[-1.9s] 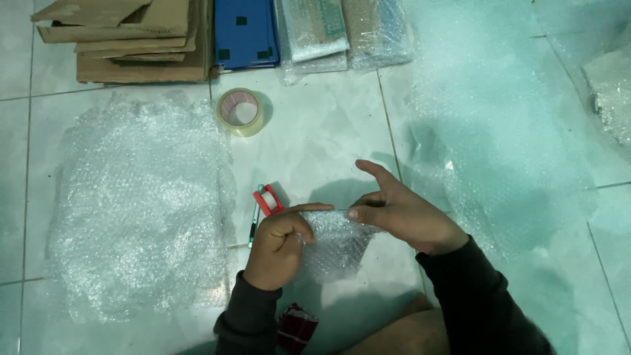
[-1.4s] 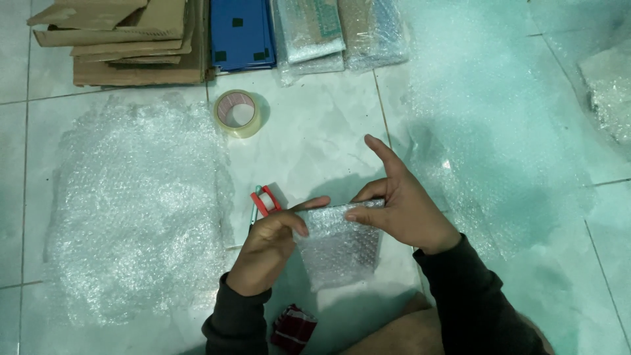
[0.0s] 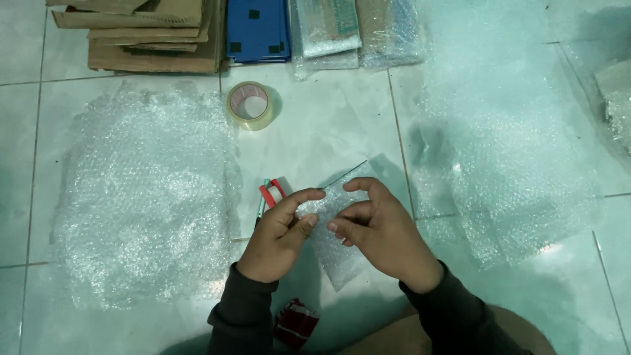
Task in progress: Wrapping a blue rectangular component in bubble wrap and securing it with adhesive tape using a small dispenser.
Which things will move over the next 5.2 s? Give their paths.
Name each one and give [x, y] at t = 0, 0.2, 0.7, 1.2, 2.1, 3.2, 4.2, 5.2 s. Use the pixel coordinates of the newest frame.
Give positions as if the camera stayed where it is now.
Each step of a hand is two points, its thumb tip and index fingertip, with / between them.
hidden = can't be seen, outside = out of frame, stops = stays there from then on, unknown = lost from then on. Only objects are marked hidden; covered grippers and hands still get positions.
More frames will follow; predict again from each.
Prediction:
bubble-wrapped rectangular component: [345, 225] [345, 223] [346, 218] [347, 217] [348, 216] [345, 218] [354, 208] [356, 200]
small red tape dispenser: [274, 195] [274, 195] [274, 195] [274, 195] [274, 195] hidden [295, 192] [313, 199]
left hand: [312, 216]/[325, 193] [312, 217]/[325, 194] [312, 219]/[326, 194] [311, 222]/[328, 194] [309, 225]/[331, 195] [298, 198]/[292, 160] [302, 218]/[275, 170] [319, 232]/[300, 179]
right hand: [337, 224]/[345, 192] [335, 219]/[348, 193] [327, 216]/[347, 196] [326, 217]/[348, 199] [321, 218]/[350, 201] [365, 183]/[356, 184] [374, 184]/[378, 173] [324, 210]/[316, 221]

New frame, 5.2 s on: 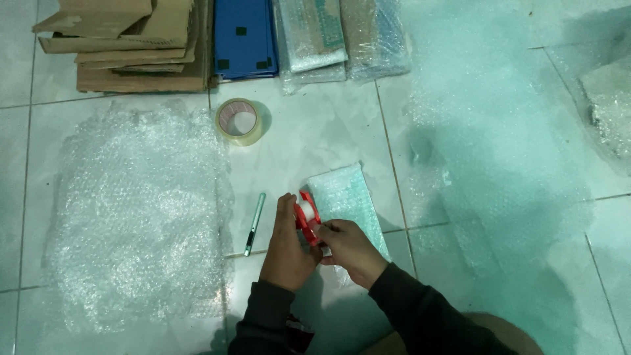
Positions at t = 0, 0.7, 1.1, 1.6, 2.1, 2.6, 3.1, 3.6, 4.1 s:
bubble-wrapped rectangular component: [347, 217] [347, 217] [347, 217] [347, 217] [347, 217] [347, 217] [349, 221] [338, 225] [329, 240]
small red tape dispenser: [308, 217] [297, 208] [293, 207] [294, 207] [298, 205] [301, 208] [287, 225] [255, 237] [255, 237]
left hand: [315, 249]/[294, 196] [314, 238]/[280, 182] [307, 238]/[275, 183] [310, 233]/[271, 186] [313, 215]/[271, 181] [311, 214]/[265, 184] [296, 240]/[265, 206] [271, 206]/[250, 179] [312, 230]/[313, 213]
right hand: [319, 228]/[311, 239] [317, 232]/[311, 240] [316, 233]/[309, 240] [315, 230]/[310, 240] [313, 225]/[317, 233] [314, 223]/[318, 228] [361, 202]/[382, 181] [360, 207]/[367, 165] [373, 196]/[369, 158]

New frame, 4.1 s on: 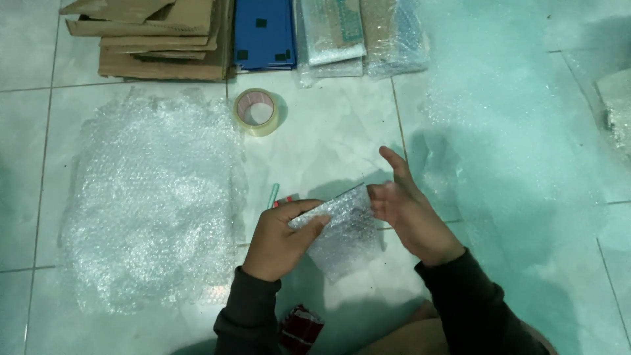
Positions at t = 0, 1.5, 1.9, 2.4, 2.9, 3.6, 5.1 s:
bubble-wrapped rectangular component: [340, 229] [335, 249] [336, 249] [336, 249] [336, 249] [338, 252] [339, 201]
left hand: [324, 219]/[324, 203] [325, 228]/[321, 220] [323, 227]/[322, 220] [324, 227]/[322, 221] [324, 227]/[323, 220] [328, 228]/[324, 220] [286, 196]/[285, 180]
right hand: [386, 185]/[380, 151] [371, 189]/[368, 184] [343, 226]/[351, 199] [343, 219]/[357, 196] [342, 217]/[363, 197] [343, 220]/[367, 198] [369, 208]/[365, 212]

